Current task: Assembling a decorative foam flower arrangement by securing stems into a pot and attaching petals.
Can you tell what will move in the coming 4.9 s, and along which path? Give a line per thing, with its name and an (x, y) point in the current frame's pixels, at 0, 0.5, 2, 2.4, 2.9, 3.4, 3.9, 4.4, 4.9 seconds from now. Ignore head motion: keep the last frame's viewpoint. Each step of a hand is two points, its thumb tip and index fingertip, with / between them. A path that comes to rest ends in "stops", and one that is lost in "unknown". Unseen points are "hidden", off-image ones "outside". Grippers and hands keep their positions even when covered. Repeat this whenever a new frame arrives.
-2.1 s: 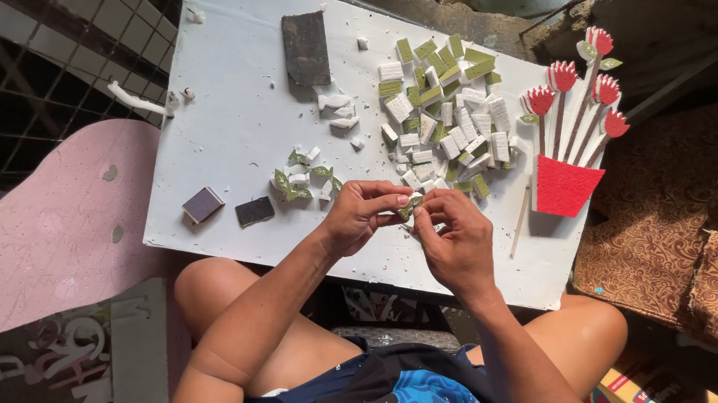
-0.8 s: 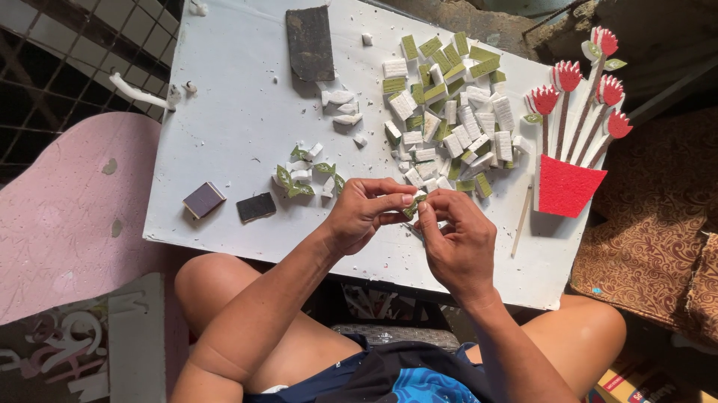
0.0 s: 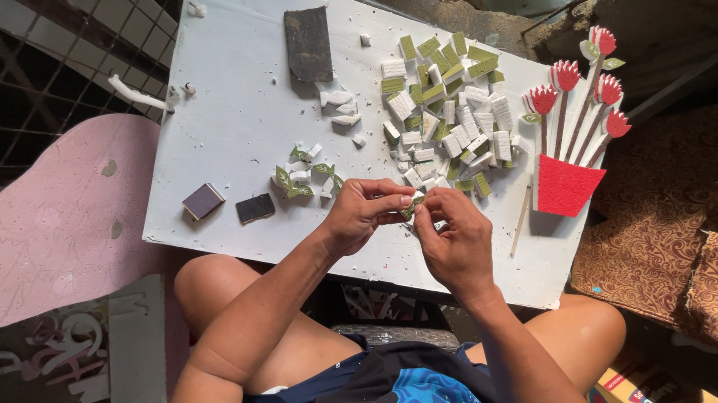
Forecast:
green foam leaf: (411, 207) (414, 208) (410, 189) (409, 188) (339, 157) hidden hidden hidden hidden
green foam leaf: (346, 120) (346, 120) (346, 120) (346, 120) (346, 120) (346, 120) (375, 147) (408, 179) (405, 176)
left hand: (410, 200)/(413, 188) (412, 201)/(415, 190) (410, 199)/(412, 182) (408, 196)/(410, 179) (336, 165)/(345, 146) (332, 127)/(340, 114) (347, 136)/(351, 127) (400, 184)/(406, 157) (399, 179)/(408, 154)
right hand: (421, 203)/(419, 214) (427, 209)/(424, 221) (467, 207)/(467, 212) (469, 207)/(468, 212) (470, 207)/(469, 213) (469, 208)/(468, 213) (469, 209)/(467, 213) (475, 209)/(473, 211) (439, 206)/(436, 206)

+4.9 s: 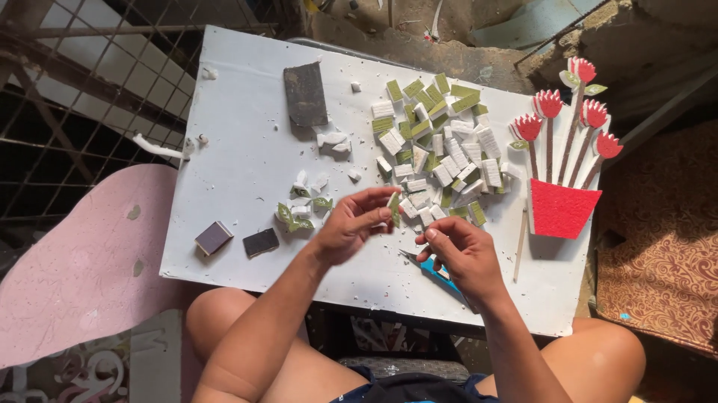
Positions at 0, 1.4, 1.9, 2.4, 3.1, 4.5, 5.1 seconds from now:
green foam leaf: (395, 206) hidden hidden (416, 231) (408, 220) stops
blue thread snips: (440, 275) (430, 266) (444, 258) hidden hidden (484, 289) hidden
bunch of white and green foam leaf blanks: (333, 140) (342, 163) (317, 184) (317, 191) stops
left hand: (389, 209)/(397, 186) (337, 151)/(346, 157) (330, 183)/(320, 181) (412, 218)/(418, 220) (401, 217)/(411, 209) (401, 216)/(407, 207) (398, 217)/(405, 207)
right hand: (428, 233)/(426, 233) (437, 272)/(433, 275) (446, 267)/(442, 270) (427, 234)/(425, 238) (418, 221)/(415, 226) (409, 216)/(409, 218) (406, 218)/(408, 221)

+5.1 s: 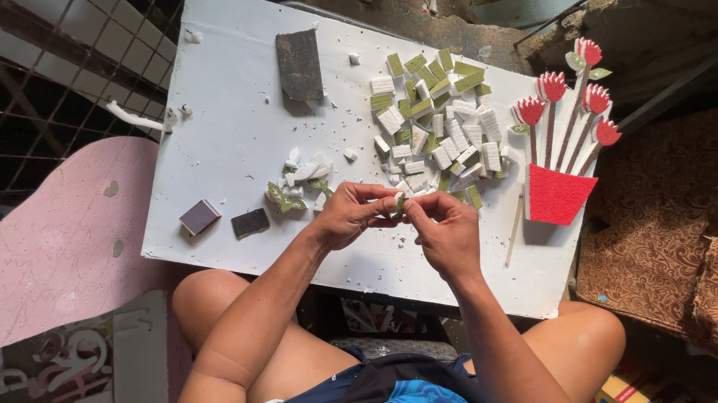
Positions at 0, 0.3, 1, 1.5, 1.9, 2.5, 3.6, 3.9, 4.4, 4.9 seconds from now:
right hand: (405, 202)/(406, 205) (405, 205)/(407, 207) (404, 208)/(408, 210) (410, 209)/(410, 212) (410, 204)/(410, 207) (403, 212)/(408, 216) (406, 207)/(408, 213) (403, 215)/(406, 220) (419, 205)/(417, 208) (416, 204)/(414, 208)

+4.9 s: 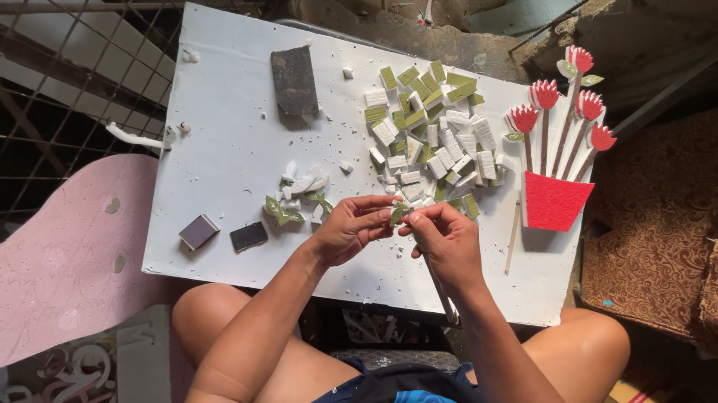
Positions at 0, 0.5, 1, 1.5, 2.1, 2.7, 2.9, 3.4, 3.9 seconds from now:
long thin knife blade: (439, 285) (443, 300) (446, 305) (445, 304) hidden hidden hidden (446, 306) hidden
right hand: (412, 215)/(409, 219) (405, 216)/(405, 222) (404, 218)/(404, 223) (402, 217)/(403, 225) (401, 219)/(401, 227) (398, 225)/(400, 232) (401, 223)/(401, 229) (403, 221)/(402, 227) (400, 228)/(402, 235)

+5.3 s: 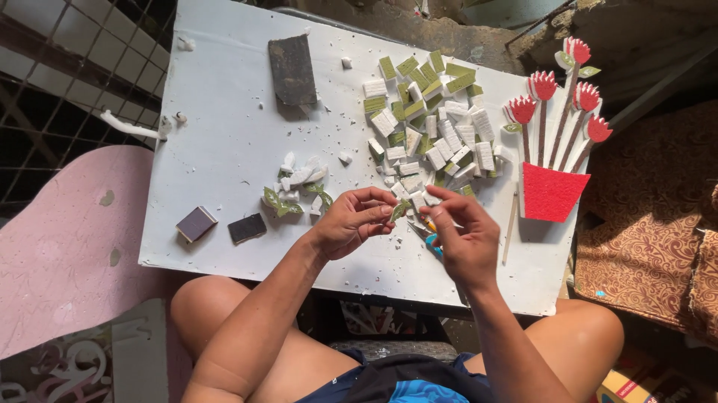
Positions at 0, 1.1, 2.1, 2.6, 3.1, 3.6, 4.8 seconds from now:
green foam leaf: (399, 210) (398, 226) (404, 219) (404, 221) (405, 222) (402, 220) (401, 216)
long thin knife blade: (461, 293) (430, 285) hidden hidden hidden hidden (446, 313)
left hand: (389, 208)/(395, 201) (401, 235)/(405, 224) (401, 218)/(412, 203) (401, 218)/(412, 204) (401, 220)/(411, 206) (398, 219)/(410, 203) (394, 217)/(403, 202)
right hand: (436, 208)/(433, 215) (411, 225)/(409, 222) (412, 230)/(410, 231) (409, 227)/(407, 231) (408, 230)/(411, 239) (425, 227)/(420, 229) (411, 215)/(407, 222)

